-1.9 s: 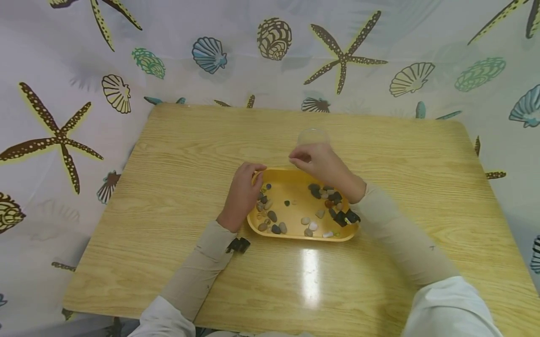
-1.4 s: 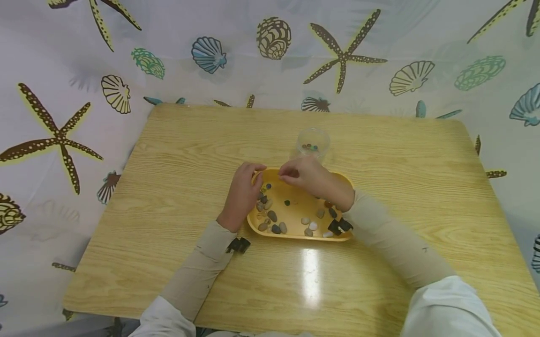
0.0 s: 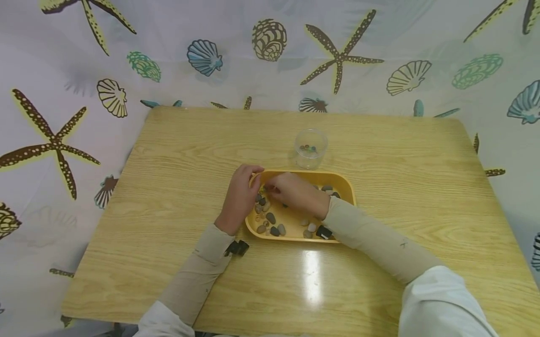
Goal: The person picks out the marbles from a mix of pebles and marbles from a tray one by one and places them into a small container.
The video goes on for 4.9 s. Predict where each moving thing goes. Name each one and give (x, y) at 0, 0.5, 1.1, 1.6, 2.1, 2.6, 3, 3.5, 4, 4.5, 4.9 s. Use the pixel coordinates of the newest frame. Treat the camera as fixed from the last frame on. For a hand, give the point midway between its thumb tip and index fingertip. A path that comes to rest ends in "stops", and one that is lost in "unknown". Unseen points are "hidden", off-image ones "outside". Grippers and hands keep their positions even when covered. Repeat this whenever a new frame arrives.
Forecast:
dark green marble: (267, 189) (267, 189) hidden hidden (275, 189) (287, 168) (302, 149) (313, 148) (305, 147) (302, 147) hidden
right hand: (269, 189) (268, 189) (271, 193) (272, 194) (277, 189) (288, 167) (304, 153) (312, 150) (306, 150) stops

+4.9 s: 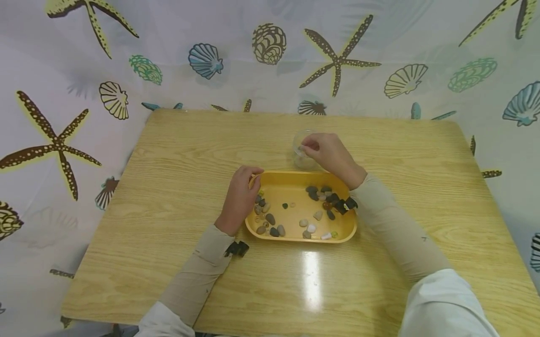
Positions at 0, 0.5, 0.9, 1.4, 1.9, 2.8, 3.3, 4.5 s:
right hand: (302, 149) (303, 148) (294, 155) (283, 172) (272, 187) (266, 191) stops

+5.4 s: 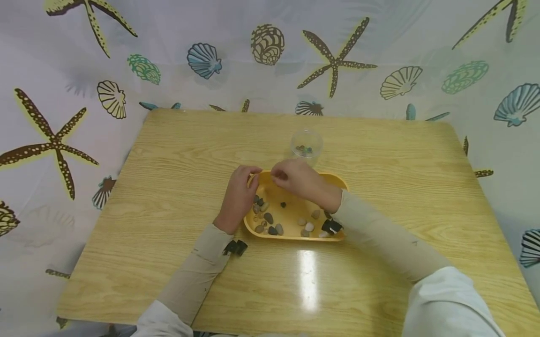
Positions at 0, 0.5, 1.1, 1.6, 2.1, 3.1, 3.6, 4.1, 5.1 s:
yellow-green marble: (274, 180) (283, 162) (312, 148) (307, 146) (301, 145) hidden hidden hidden hidden
right hand: (274, 177) (284, 163) (311, 150) (307, 148) (301, 146) (297, 145) (303, 142) (314, 141) (326, 174)

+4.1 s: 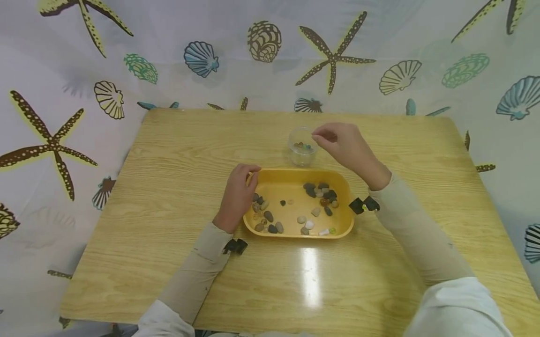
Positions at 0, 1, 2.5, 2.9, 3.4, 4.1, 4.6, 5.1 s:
left hand: (262, 171) (262, 171) (292, 195) (312, 212) (328, 221) (333, 226) (333, 226) (333, 221)
right hand: (312, 139) (325, 172) (331, 168) stops

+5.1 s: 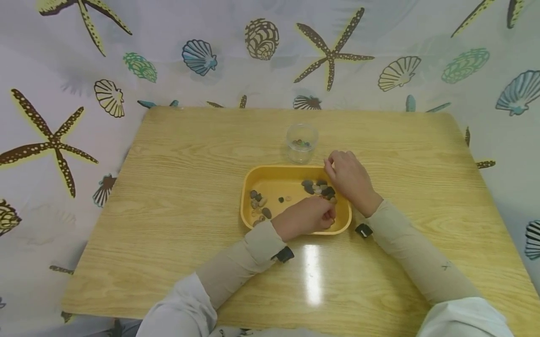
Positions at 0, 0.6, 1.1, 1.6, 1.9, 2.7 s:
clear yellow marble: (332, 219) (319, 189) (289, 156) (286, 139) (287, 132) (297, 140)
left hand: (330, 218) (315, 190) (290, 159) (287, 145) (287, 137) (297, 145)

